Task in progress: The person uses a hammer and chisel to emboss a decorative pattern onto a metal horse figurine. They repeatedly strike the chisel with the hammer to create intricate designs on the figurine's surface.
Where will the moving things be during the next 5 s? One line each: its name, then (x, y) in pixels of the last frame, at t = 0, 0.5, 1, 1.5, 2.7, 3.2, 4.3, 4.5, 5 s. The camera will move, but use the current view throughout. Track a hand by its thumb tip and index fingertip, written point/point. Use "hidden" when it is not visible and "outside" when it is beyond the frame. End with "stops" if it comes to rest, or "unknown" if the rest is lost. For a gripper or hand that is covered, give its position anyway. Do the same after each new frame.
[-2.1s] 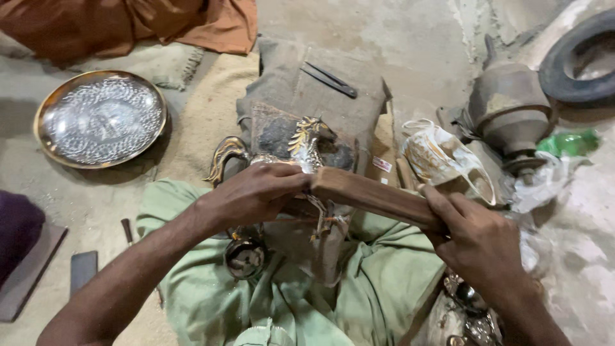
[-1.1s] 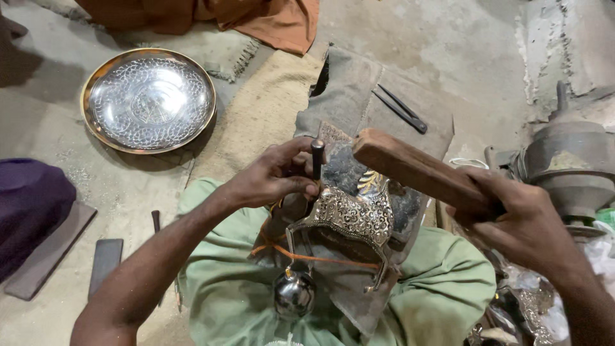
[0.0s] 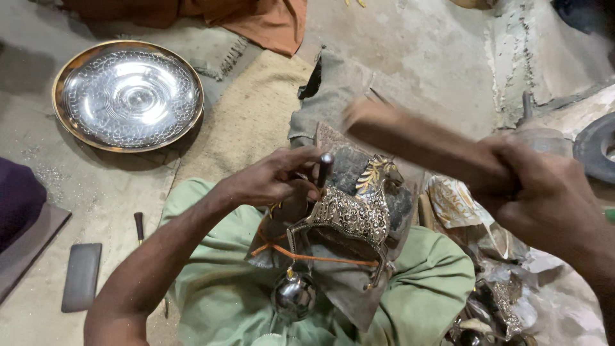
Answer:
wooden mallet stick: (437, 149) (450, 140) (417, 175) (439, 163) (418, 196) (444, 200) (432, 206) (422, 215) (437, 214)
dark metal chisel: (323, 174) (324, 183) (324, 186) (331, 185) (328, 190) (331, 189) (337, 194) (331, 198) (337, 202)
left hand: (314, 193)/(332, 168) (317, 200)/(334, 180) (318, 201)/(340, 173) (319, 201)/(341, 175) (314, 203)/(343, 183) (311, 202)/(342, 185) (301, 203)/(342, 192) (306, 205)/(342, 192) (310, 210)/(352, 195)
right hand: (474, 186)/(481, 148) (472, 200)/(485, 155) (475, 203)/(472, 163) (468, 201)/(478, 161) (455, 238)/(469, 196) (449, 239)/(475, 196) (442, 245)/(472, 208) (436, 251)/(460, 221) (439, 254)/(474, 217)

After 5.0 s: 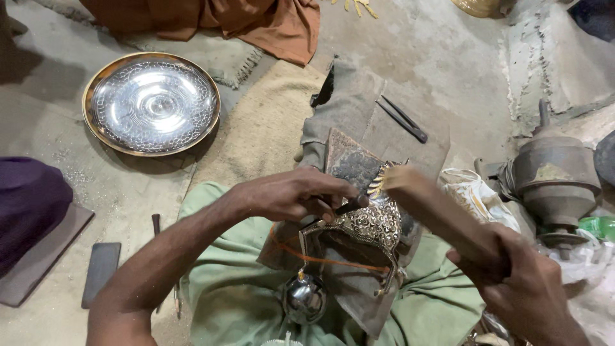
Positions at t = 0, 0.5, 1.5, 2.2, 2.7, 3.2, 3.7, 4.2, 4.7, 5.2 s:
wooden mallet stick: (450, 221) (483, 243) (411, 249) (444, 267) (408, 270) (413, 266) (442, 260) (482, 249) (435, 247) (424, 231)
dark metal chisel: (348, 207) (348, 208) (345, 217) (349, 216) (348, 221) (347, 221) (346, 216) (344, 217) (341, 218) (322, 198)
left hand: (321, 215)/(363, 201) (312, 216)/(365, 206) (314, 219)/(362, 209) (316, 218)/(367, 212) (323, 225)/(362, 215) (312, 220)/(364, 213) (314, 223)/(365, 211) (305, 220)/(358, 212) (306, 228)/(355, 211) (306, 222)/(334, 188)
right hand: (452, 262)/(488, 225) (443, 265)/(475, 250) (415, 286)/(444, 262) (410, 292)/(441, 276) (395, 313)/(429, 282) (401, 306)/(435, 277) (415, 296)/(451, 272) (431, 282)/(452, 266) (420, 293)/(443, 261) (421, 277)/(447, 240)

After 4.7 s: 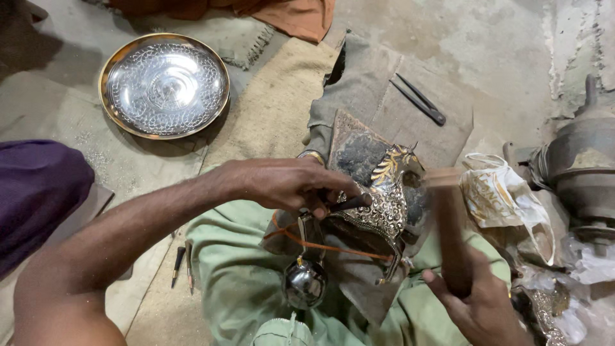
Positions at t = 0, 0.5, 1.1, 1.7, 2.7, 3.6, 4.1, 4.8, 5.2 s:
wooden mallet stick: (451, 235) (439, 219) (423, 174) (416, 174) (434, 166) (446, 137) (443, 127) (436, 134) (464, 90)
dark metal chisel: (349, 204) (329, 183) (320, 177) (318, 177) (345, 137) (353, 153) (347, 152) (345, 151) (341, 151)
left hand: (313, 213)/(363, 197) (313, 207)/(342, 173) (297, 190)/(330, 163) (295, 194)/(329, 167) (337, 165)/(353, 137) (341, 175)/(363, 145) (334, 175)/(355, 148) (337, 176)/(355, 148) (333, 176)/(349, 151)
right hand: (432, 282)/(458, 250) (433, 266)/(463, 229) (420, 223)/(444, 190) (417, 226)/(433, 193) (441, 216)/(458, 176) (483, 183)/(473, 136) (475, 171)/(474, 125) (485, 168)/(476, 126) (475, 166)/(482, 123)

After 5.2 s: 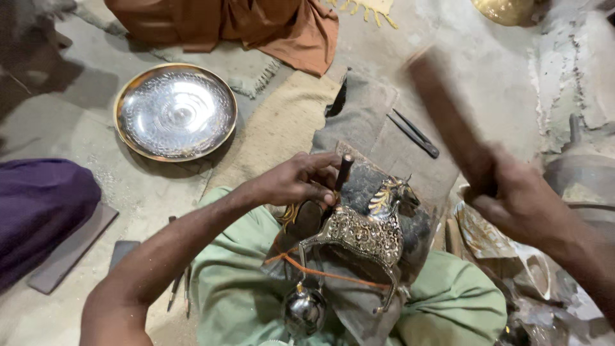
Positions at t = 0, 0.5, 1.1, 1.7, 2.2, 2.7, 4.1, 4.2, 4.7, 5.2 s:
wooden mallet stick: (456, 125) (457, 115) (422, 159) (442, 135) (432, 146) (429, 143) (423, 221) (431, 225) (466, 209) (424, 217)
dark metal chisel: (341, 178) (338, 172) (331, 178) (336, 176) (336, 180) (333, 179) (341, 212) (343, 210) (344, 207) (339, 206)
left hand: (333, 201)/(349, 178) (330, 195)/(348, 169) (326, 199)/(341, 175) (330, 200)/(345, 168) (330, 203)/(344, 176) (328, 201)/(341, 174) (324, 221)/(352, 209) (325, 224)/(354, 208) (328, 220)/(352, 204) (327, 215)/(346, 199)
right hand: (468, 196)/(474, 156) (468, 178)/(476, 141) (480, 186)/(473, 153) (478, 174)/(477, 141) (476, 173)/(474, 143) (470, 176)/(476, 149) (452, 267)/(457, 229) (453, 266)/(462, 229) (453, 254)/(482, 219) (453, 257)/(468, 215)

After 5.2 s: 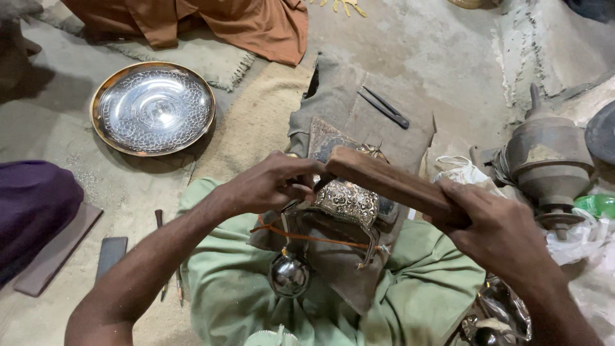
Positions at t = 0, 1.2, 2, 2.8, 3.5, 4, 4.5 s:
wooden mallet stick: (402, 187) (404, 148) (395, 127) (391, 104) (413, 137) (399, 106) (393, 151)
dark metal chisel: (321, 184) (317, 172) (311, 166) (302, 158) (303, 151) (310, 156) (325, 164)
left hand: (310, 194)/(327, 176) (311, 189)/(324, 160) (306, 182)/(319, 156) (298, 176)/(308, 150) (301, 170)/(312, 142) (307, 176)/(320, 150) (317, 185)/(331, 156)
right hand: (432, 221)/(441, 180) (444, 181)/(437, 141) (431, 161)/(430, 135) (427, 149)/(428, 116) (436, 142)/(427, 124) (416, 152)/(423, 121) (445, 171)/(430, 141)

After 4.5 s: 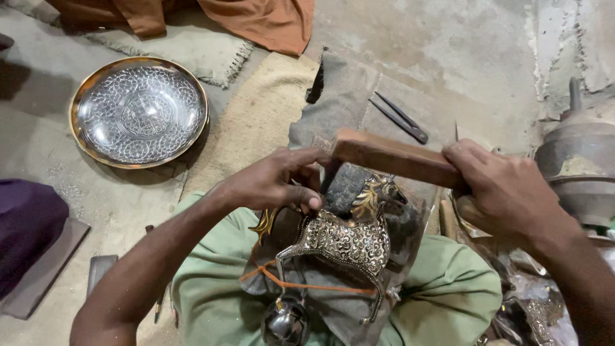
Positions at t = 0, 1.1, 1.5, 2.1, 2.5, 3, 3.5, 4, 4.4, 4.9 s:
wooden mallet stick: (406, 161) (448, 156) (438, 172) (441, 165) (434, 175) (441, 157) (465, 236) (437, 259) (427, 250) (402, 241)
dark metal chisel: (328, 180) (343, 183) (346, 182) (346, 179) (345, 180) (340, 177) (165, 136) (182, 205) (211, 163) (249, 182)
left hand: (318, 205)/(335, 170) (327, 206)/(357, 180) (329, 206)/(354, 183) (332, 202)/(358, 182) (332, 202)/(359, 183) (326, 198)/(346, 179) (186, 150)/(184, 142) (182, 213)/(178, 198) (211, 182)/(210, 177) (258, 206)/(251, 191)
right hand: (464, 187)/(448, 152) (460, 211)/(470, 172) (460, 214)/(470, 174) (456, 217)/(462, 175) (449, 223)/(451, 181) (446, 212)/(455, 169) (442, 259)/(466, 228) (416, 286)/(445, 264) (412, 266)/(437, 238) (383, 286)/(391, 235)

